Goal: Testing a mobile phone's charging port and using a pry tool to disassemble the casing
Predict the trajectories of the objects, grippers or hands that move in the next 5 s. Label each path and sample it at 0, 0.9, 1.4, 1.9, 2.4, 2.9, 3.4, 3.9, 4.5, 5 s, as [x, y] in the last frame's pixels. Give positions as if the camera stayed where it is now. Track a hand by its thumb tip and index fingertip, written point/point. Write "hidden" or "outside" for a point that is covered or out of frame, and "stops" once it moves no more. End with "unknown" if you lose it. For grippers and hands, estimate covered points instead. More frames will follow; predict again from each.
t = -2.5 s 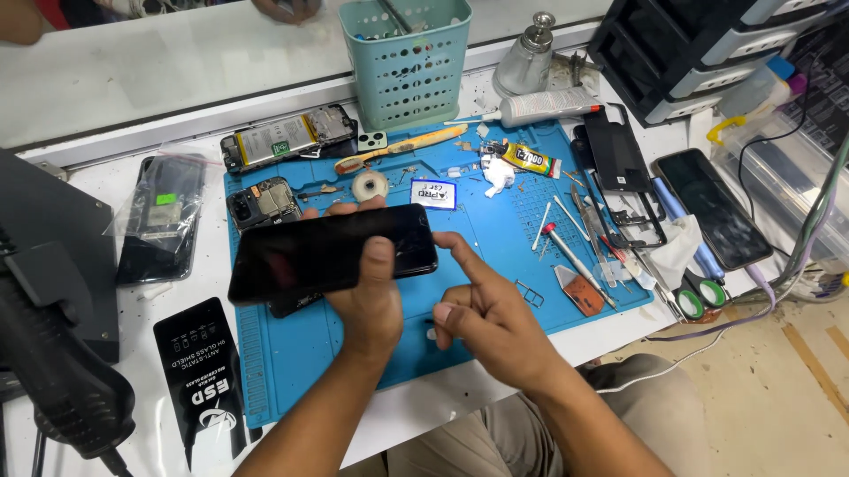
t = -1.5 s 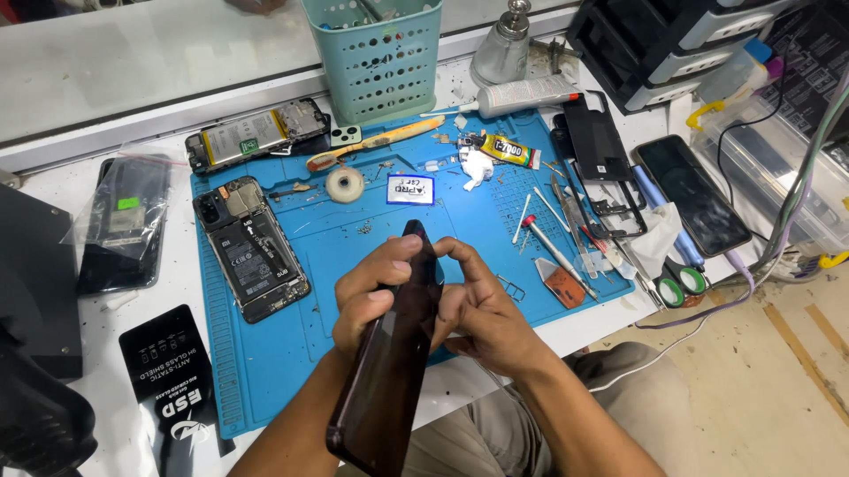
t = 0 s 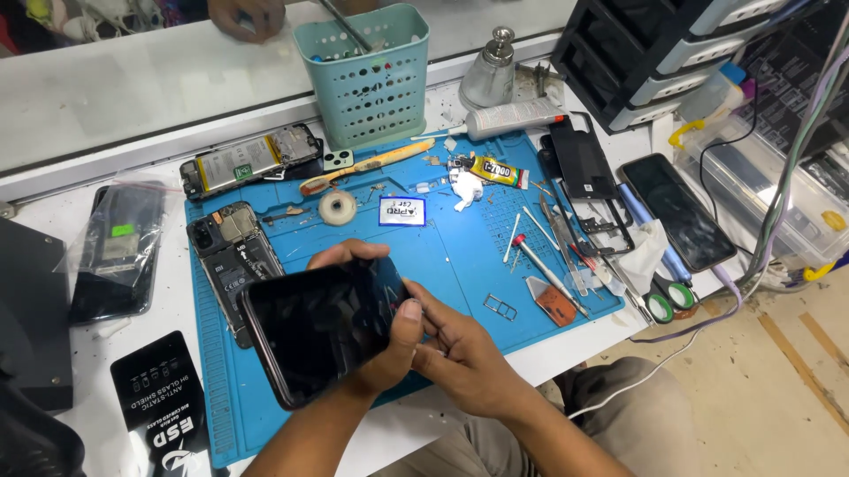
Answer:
dark red Vivo smartphone: [325, 327] [312, 269] [331, 271] [359, 272] [358, 272] [365, 273] [366, 272] [359, 270] [365, 274] [367, 274]
white charging cable: [650, 374] [639, 383] [633, 378] [603, 376] [619, 373] [626, 372] [633, 375] [643, 378] [624, 384] [626, 385]
left hand: [405, 302]/[351, 249] [385, 289]/[349, 229] [364, 286]/[370, 234] [365, 274]/[399, 240] [369, 276]/[397, 240] [380, 281]/[404, 243] [377, 281]/[407, 243] [376, 279]/[400, 241] [381, 277]/[402, 244] [383, 279]/[405, 246]
right hand: [408, 348]/[404, 282] [406, 350]/[410, 325] [406, 337]/[405, 344] [412, 332]/[404, 345] [414, 329]/[404, 347] [420, 332]/[402, 351] [418, 336]/[404, 363] [418, 333]/[403, 358] stops

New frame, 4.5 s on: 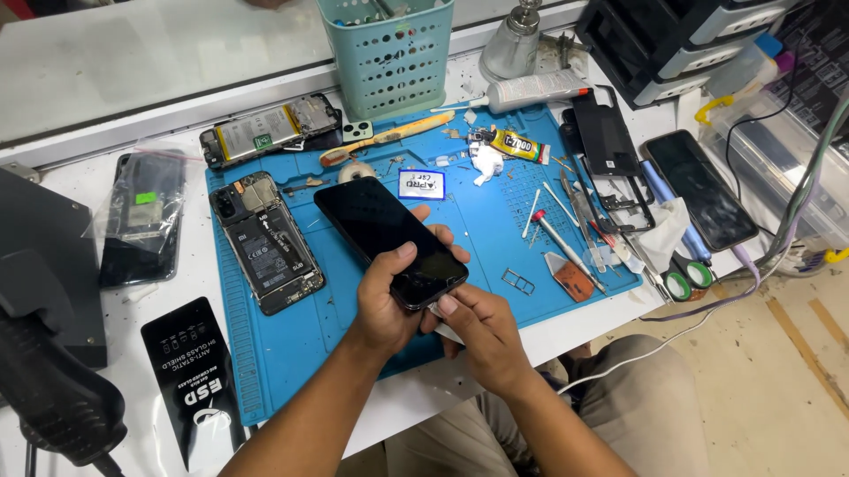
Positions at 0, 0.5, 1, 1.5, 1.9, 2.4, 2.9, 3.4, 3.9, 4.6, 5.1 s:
left hand: [407, 247]/[427, 215] [408, 249]/[429, 217] [416, 253]/[429, 211] [419, 257]/[429, 203] [426, 259]/[429, 198] [426, 261]/[431, 198] [430, 265]/[440, 202] [432, 267]/[441, 202] [436, 271]/[444, 201] [431, 258]/[444, 205] [431, 258]/[442, 204]
right hand: [444, 299]/[428, 324] [445, 301]/[431, 325] [448, 300]/[431, 321] [451, 302]/[433, 325] [454, 300]/[437, 325] [457, 298]/[442, 320] [457, 309]/[441, 309] [459, 310]/[445, 312] [462, 311]/[450, 310] [462, 306]/[449, 311] [451, 332]/[435, 358]

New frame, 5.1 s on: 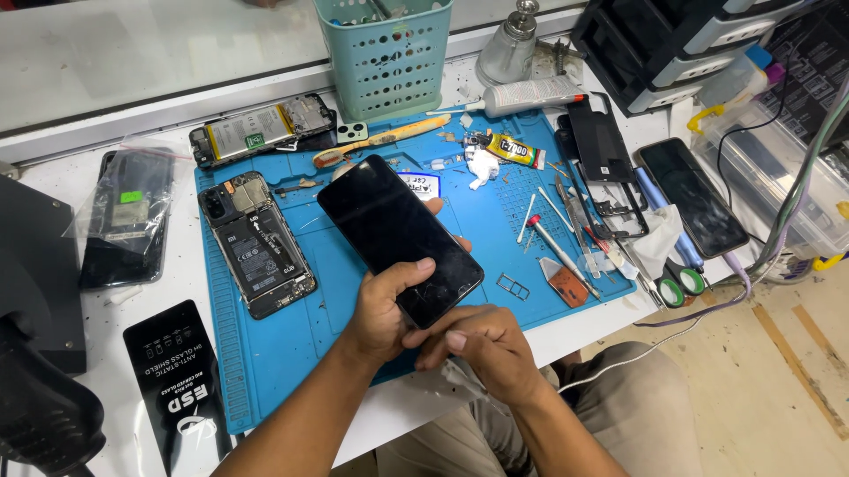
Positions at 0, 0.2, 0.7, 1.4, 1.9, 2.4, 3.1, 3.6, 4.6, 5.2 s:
dark red Vivo smartphone: [399, 241] [401, 242] [400, 243] [414, 244] [421, 246] [431, 236] [412, 257] [416, 257] [380, 245] [359, 239]
white charging cable: [647, 352] [656, 321] hidden hidden hidden hidden hidden hidden hidden hidden
SIM card tray: [512, 286] [512, 286] [512, 286] [512, 286] [512, 286] [512, 286] [512, 286] [512, 286] [511, 285] [518, 257]
left hand: [427, 262]/[439, 207] [428, 263]/[437, 207] [428, 265]/[437, 208] [445, 278]/[460, 218] [449, 285]/[468, 227] [435, 245]/[443, 245] [415, 237]/[381, 180] [413, 248]/[395, 186] [350, 213]/[394, 180] [307, 207]/[366, 169]
right hand: [447, 338]/[429, 364] [450, 333]/[432, 362] [452, 322]/[429, 339] [463, 309]/[461, 330] [456, 317]/[444, 330] [449, 314]/[441, 317] [419, 321]/[421, 278] [416, 324]/[428, 276] [517, 295]/[523, 271] [525, 264]/[517, 251]

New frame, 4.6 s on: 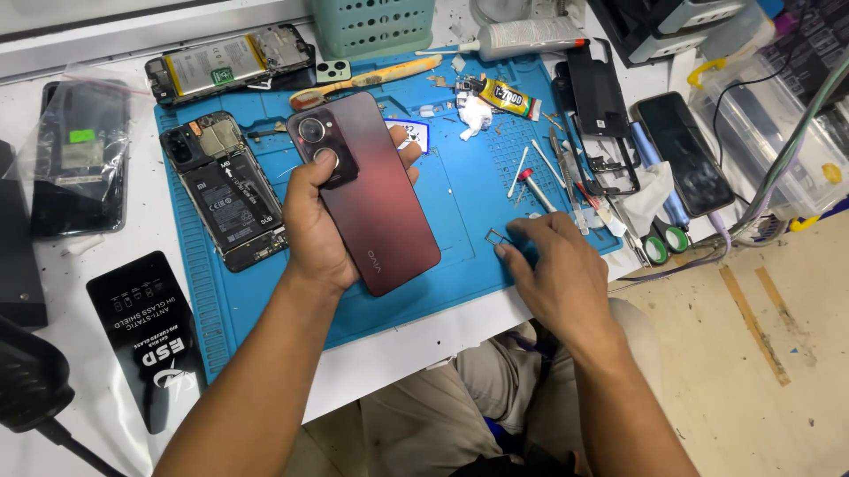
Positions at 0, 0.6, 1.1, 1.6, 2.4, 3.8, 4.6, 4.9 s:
dark red Vivo smartphone: [363, 193] [340, 186] [444, 297] [447, 327] [451, 322] [369, 190] [382, 205] [396, 208]
SIM card tray: [499, 240] [509, 209] [494, 130] [365, 167] [270, 138] stops
thin metal ejector pin: hidden hidden hidden hidden hidden [629, 67] [568, 171] hidden
left hand: [330, 156]/[379, 122] [281, 147]/[347, 108] [457, 248]/[505, 277] [476, 290]/[508, 330] [483, 288]/[507, 326] [364, 159]/[350, 149] [382, 172]/[373, 159] [377, 165]/[372, 169]
right hand: [504, 250]/[511, 226] [514, 218]/[506, 205] [511, 141]/[503, 132] [391, 166]/[381, 167] [294, 120]/[287, 129] [640, 71]/[640, 84] [581, 180]/[573, 175] [501, 269]/[498, 206]

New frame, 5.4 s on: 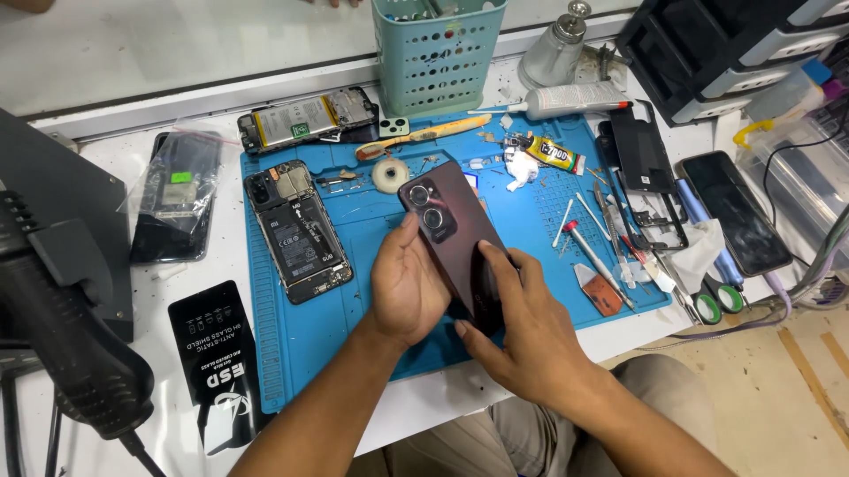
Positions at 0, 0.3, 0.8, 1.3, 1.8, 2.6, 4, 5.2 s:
dark red Vivo smartphone: [462, 248] [496, 238] [496, 243] [501, 243] [494, 233] [493, 230] [491, 227] [488, 269]
left hand: [411, 214]/[456, 185] [458, 228]/[452, 189] [471, 233]/[459, 200] [460, 242]/[458, 203] [453, 233]/[447, 196] [453, 230]/[449, 196] [506, 262]/[467, 189] [435, 277]/[540, 255]
right hand: [462, 330]/[484, 245] [520, 312]/[495, 245] [535, 304]/[486, 282] [531, 293]/[522, 304] [540, 304]/[529, 264] [533, 308]/[532, 263] [517, 313]/[526, 259] [534, 323]/[529, 311]

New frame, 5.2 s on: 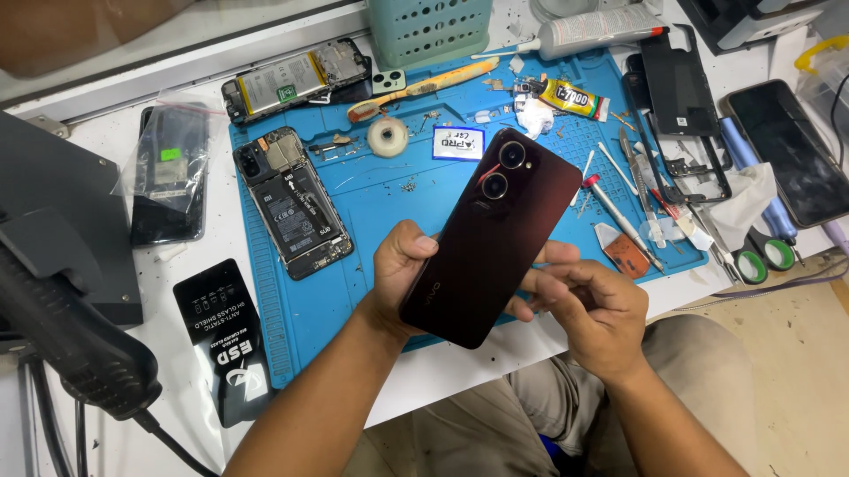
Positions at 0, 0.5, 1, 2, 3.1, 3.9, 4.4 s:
dark red Vivo smartphone: [491, 238] [510, 264] [514, 271] [480, 219] [475, 220] [478, 224] [480, 225]
left hand: [431, 250]/[551, 219] [433, 269]/[566, 258] [438, 281]/[573, 275] [447, 226]/[524, 201] [437, 210]/[526, 193] stops
right hand: [548, 293]/[543, 279] [553, 288]/[548, 285] [553, 288]/[556, 291] [539, 286]/[535, 272] stops

